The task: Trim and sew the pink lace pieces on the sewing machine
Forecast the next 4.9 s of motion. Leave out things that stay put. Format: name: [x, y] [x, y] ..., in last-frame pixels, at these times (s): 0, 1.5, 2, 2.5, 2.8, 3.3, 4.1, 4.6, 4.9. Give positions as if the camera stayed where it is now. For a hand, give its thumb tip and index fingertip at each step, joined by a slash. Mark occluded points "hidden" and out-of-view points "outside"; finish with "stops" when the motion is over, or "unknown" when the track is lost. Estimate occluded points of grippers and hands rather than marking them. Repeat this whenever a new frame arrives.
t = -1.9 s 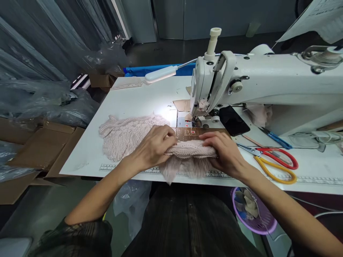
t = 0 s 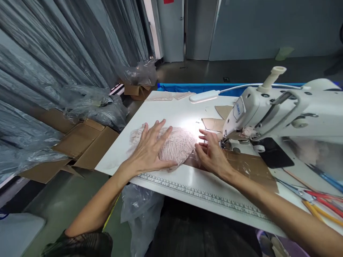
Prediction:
stack of pink lace pieces: [170, 146] [162, 123] [158, 123] stops
single pink lace piece: hidden hidden hidden hidden [152, 122] [108, 113] [206, 180] [222, 173] [223, 167]
left hand: [173, 161]/[172, 130] [164, 118]/[163, 117] [165, 123]/[163, 127] [167, 127]/[165, 128] [168, 129]/[166, 129] [83, 108]/[90, 105] [192, 150]/[200, 154] [208, 157]/[209, 154] [209, 152]/[208, 150]

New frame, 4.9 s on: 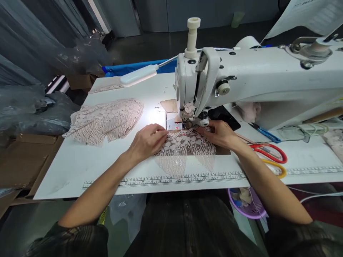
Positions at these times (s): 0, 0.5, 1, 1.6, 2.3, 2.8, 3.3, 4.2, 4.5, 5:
single pink lace piece: [185, 148] [179, 149] [173, 152] [171, 152] [170, 152] [169, 151] [169, 151] [172, 155] [173, 156] [175, 147]
left hand: [168, 139]/[170, 137] [173, 146]/[175, 139] [173, 144]/[169, 132] [171, 144]/[165, 132] [169, 145]/[163, 132] [169, 146]/[162, 132] [167, 145]/[163, 132] [172, 143]/[174, 142] [178, 146]/[181, 139] [181, 140]/[182, 130]
right hand: [196, 130]/[201, 134] [184, 138]/[186, 136] [190, 141]/[181, 137] [189, 145]/[179, 138] [192, 144]/[181, 139] [192, 148]/[181, 146] [191, 152]/[179, 149] [189, 152]/[179, 150] [190, 152]/[179, 150] [191, 145]/[181, 140]

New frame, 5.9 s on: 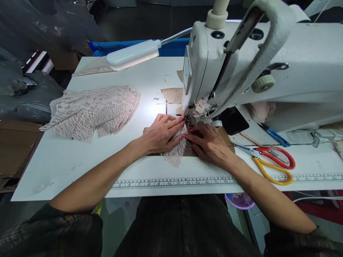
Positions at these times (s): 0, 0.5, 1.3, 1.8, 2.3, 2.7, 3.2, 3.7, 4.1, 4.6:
single pink lace piece: [175, 143] [177, 144] [178, 139] [177, 133] [176, 130] [177, 130] [175, 129] [173, 128] stops
left hand: [182, 138]/[186, 126] [183, 138]/[185, 125] [183, 141]/[186, 132] [184, 134]/[186, 125] [178, 116]/[180, 111] [177, 119]/[179, 114] [181, 143]/[178, 146] [185, 144]/[186, 138] [178, 137]/[181, 138] [182, 145]/[185, 143]
right hand: [193, 143]/[183, 137] [193, 142]/[183, 137] [193, 141]/[184, 132] [194, 138]/[184, 129] [194, 139]/[184, 131] [200, 136]/[190, 126] [202, 134]/[194, 130] [188, 140]/[187, 139] [192, 146]/[181, 143] [198, 131]/[189, 130]

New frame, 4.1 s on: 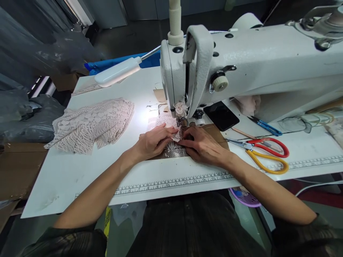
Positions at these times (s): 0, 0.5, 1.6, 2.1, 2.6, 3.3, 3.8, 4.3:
single pink lace piece: [166, 128] [165, 130] [166, 130] [165, 126] [164, 124] [162, 121] [160, 117] [159, 115]
left hand: [171, 139]/[174, 140] [176, 147]/[179, 145] [172, 156]/[176, 154] [172, 154]/[177, 150] [175, 148]/[178, 141] [176, 144]/[178, 132] [176, 142]/[176, 129] [177, 142]/[176, 128]
right hand: [186, 147]/[175, 145] [190, 132]/[182, 131] [189, 142]/[178, 140] [187, 139]/[178, 135] [187, 138]/[177, 132] [186, 138]/[178, 131] [185, 137]/[177, 130] [190, 124]/[188, 128]

